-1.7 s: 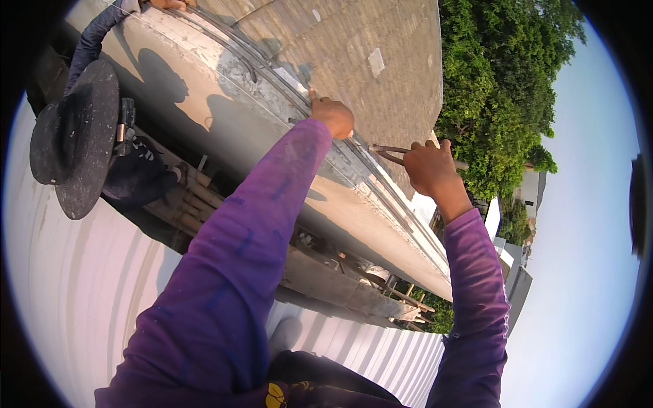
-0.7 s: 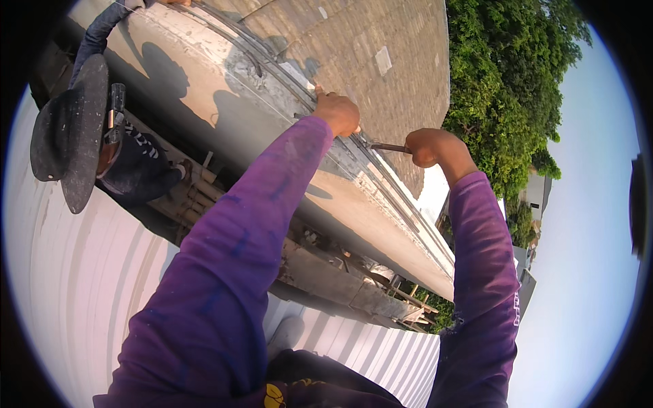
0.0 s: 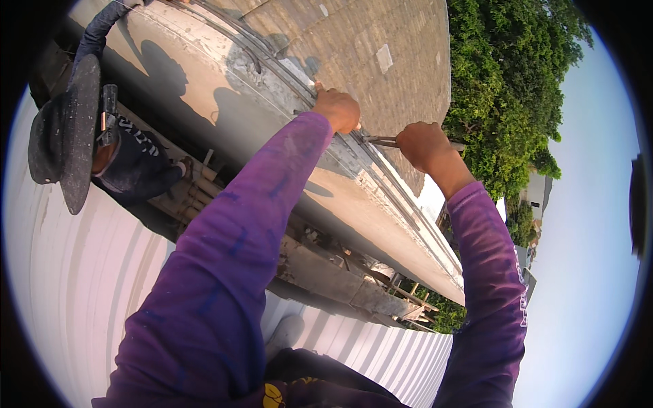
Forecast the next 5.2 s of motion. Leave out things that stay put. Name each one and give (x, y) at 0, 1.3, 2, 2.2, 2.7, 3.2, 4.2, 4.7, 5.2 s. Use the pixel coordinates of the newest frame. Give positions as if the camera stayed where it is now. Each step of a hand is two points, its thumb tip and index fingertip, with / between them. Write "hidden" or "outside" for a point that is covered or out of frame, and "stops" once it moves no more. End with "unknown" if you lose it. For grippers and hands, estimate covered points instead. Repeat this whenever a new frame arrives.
metal pincers: (393, 142) (402, 155) (387, 147) (392, 147) (395, 142) (394, 141) (397, 148) stops
left hand: (352, 128)/(343, 116) (392, 149)/(380, 148) (391, 136)/(394, 146) (387, 136)/(398, 141) (386, 132)/(402, 135) (387, 125)/(397, 135) (386, 131)/(398, 130) (379, 128)/(391, 129) (375, 128)/(383, 126)
right hand: (413, 148)/(410, 147) (414, 170)/(411, 166) (416, 172)/(413, 164) (416, 170)/(415, 161) (424, 159)/(422, 147) (408, 157)/(424, 148) (416, 164)/(415, 152) (419, 166)/(417, 154) (427, 164)/(430, 158)

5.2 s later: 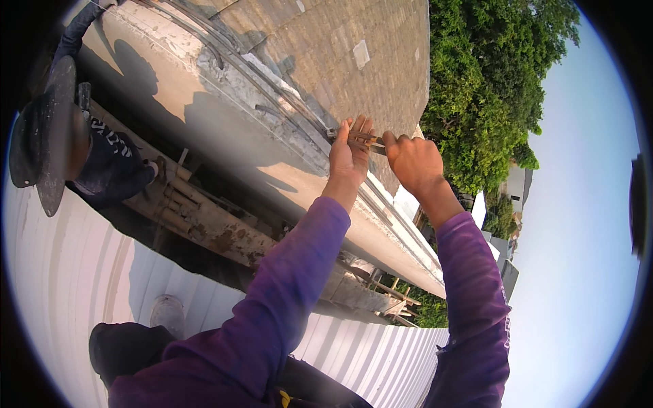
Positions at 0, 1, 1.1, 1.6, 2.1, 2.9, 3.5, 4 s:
metal pincers: (367, 141) (369, 138) (369, 141) (371, 143) (366, 139) (369, 147) (453, 255) (396, 336)
left hand: (342, 120)/(351, 118) (343, 115)/(354, 122) (344, 117)/(354, 123) (350, 117)/(362, 129) (346, 113)/(357, 122) (346, 123)/(363, 139) (447, 242)/(432, 249) (410, 317)/(399, 314)
right hand: (396, 155)/(399, 148) (382, 143)/(395, 152) (384, 148)/(395, 143) (390, 155)/(399, 154) (391, 154)/(386, 135) (380, 155)/(388, 156) (457, 290)/(459, 289) (389, 360)/(388, 357)

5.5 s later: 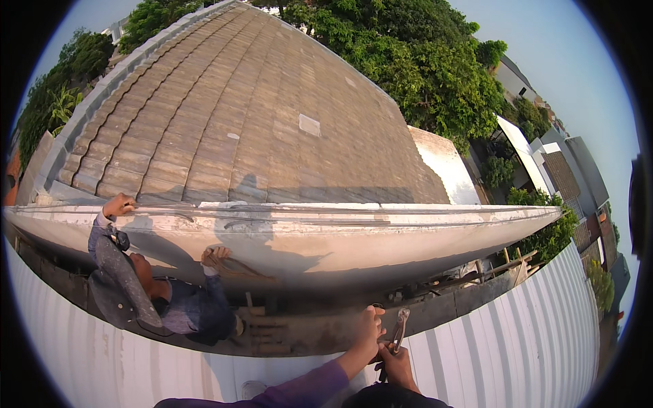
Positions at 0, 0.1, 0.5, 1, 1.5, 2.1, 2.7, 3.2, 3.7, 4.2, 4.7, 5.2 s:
metal pincers: (398, 335) (397, 336) (395, 336) (390, 336) (387, 335) (385, 335) (400, 333) (404, 339) (404, 329) (393, 336) (394, 333) (388, 335)
short thin tie wire: hidden hidden hidden hidden hidden hidden (370, 322) (355, 311) (339, 299) (336, 297) (348, 299) hidden
left hand: (372, 306)/(384, 313) (368, 304)/(379, 311) (360, 302)/(368, 305) (360, 297)/(369, 293) (355, 298)/(361, 297) (350, 288)/(357, 287) (352, 293)/(355, 300) (344, 314)/(342, 318) (336, 291)/(332, 291) (333, 284)/(332, 286) (335, 274)/(345, 277) (329, 274)/(338, 278)
right hand: (380, 346)/(375, 348) (377, 347)/(372, 351) (376, 349)/(371, 350) (371, 349)/(365, 349) (372, 348)/(367, 349) (369, 350)/(365, 351) (385, 344)/(382, 346) (397, 344)/(397, 343) (390, 346)/(386, 347) (384, 345)/(385, 342) (381, 345)/(379, 347) (372, 353)/(368, 354)

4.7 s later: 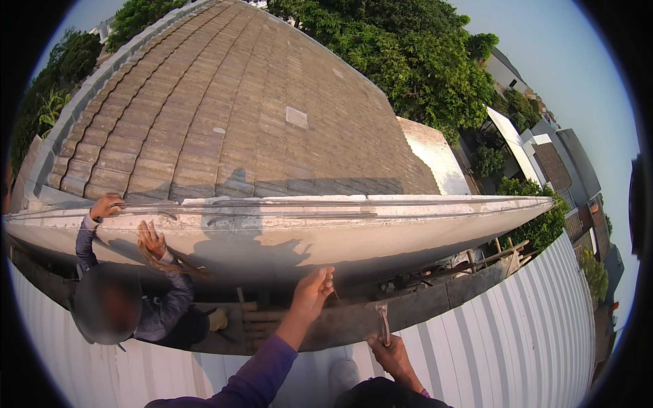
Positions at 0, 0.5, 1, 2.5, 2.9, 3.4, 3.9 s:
metal pincers: (385, 328) (378, 331) (392, 328) (384, 336) (419, 351) (429, 393) (401, 385)
short thin tie wire: (336, 294) hidden hidden (364, 320) hidden hidden hidden
left hand: (321, 269)/(332, 271) (314, 269)/(324, 274) (328, 273)/(338, 280) (364, 308)/(368, 312) (355, 287)/(352, 288) (320, 199)/(312, 194) (323, 204)/(303, 201)
right hand: (372, 341)/(370, 343) (362, 349)/(358, 351) (375, 343)/(373, 345) (374, 347)/(371, 344) (409, 360)/(406, 358) (419, 400)/(420, 401) (397, 389)/(398, 392)

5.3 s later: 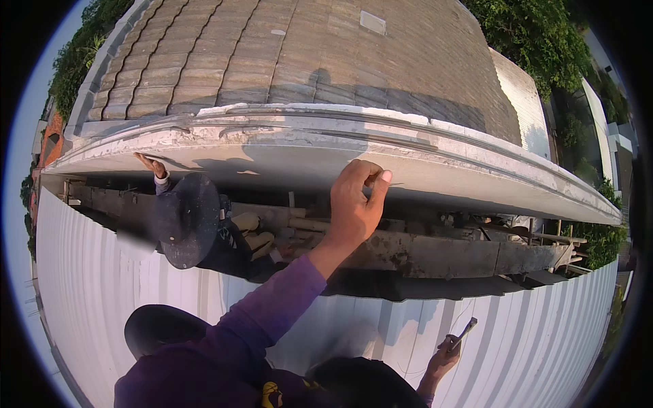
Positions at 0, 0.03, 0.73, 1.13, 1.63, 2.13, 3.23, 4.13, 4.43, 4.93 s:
metal pincers: (462, 336) (466, 332) (454, 99) (446, 124) (438, 121) (429, 119) (448, 125) (376, 84) (368, 96) (353, 101)
short thin tie wire: (394, 185) (375, 184) hidden hidden hidden hidden hidden hidden hidden hidden
left hand: (375, 156)/(365, 160) (356, 165)/(352, 171) (291, 136)/(289, 143) (286, 139)/(286, 142) (291, 133)/(290, 133) (274, 139)/(276, 132) (294, 143)/(288, 161) (281, 150)/(282, 158) (292, 202)/(295, 198) (386, 139)/(365, 134)
right hand: (446, 338)/(443, 338) (452, 334)/(449, 334) (465, 115)/(468, 111) (451, 132)/(456, 130) (452, 133)/(451, 137) (445, 132)/(446, 127) (459, 144)/(459, 134) (390, 80)/(386, 82) (383, 94)/(381, 96) (365, 94)/(363, 98)

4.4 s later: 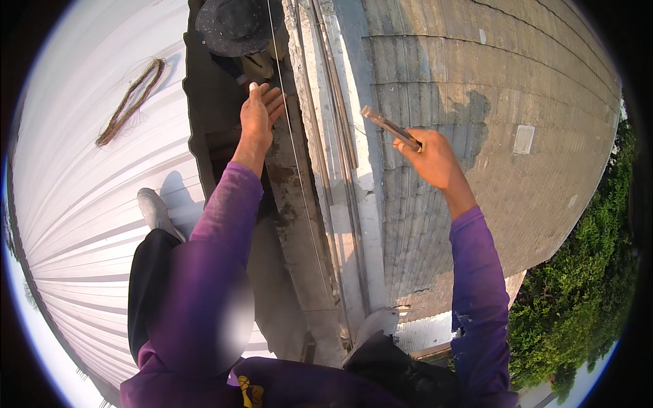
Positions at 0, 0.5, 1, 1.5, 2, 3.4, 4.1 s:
metal pincers: (393, 129) (383, 113) (365, 116) (362, 113) (355, 109) (348, 99) (305, 102)
left hand: (252, 85)/(266, 87) (332, 156)/(329, 130) (325, 134)/(325, 120) (321, 131)/(322, 120) (318, 132)/(315, 126) (346, 149)/(335, 132) (344, 136)/(341, 137)
right hand: (399, 146)/(399, 145) (395, 125)/(392, 125) (377, 129)/(377, 128) (374, 126)/(376, 128) (368, 130)/(370, 127) (356, 136)/(362, 141) (348, 121)/(351, 116)

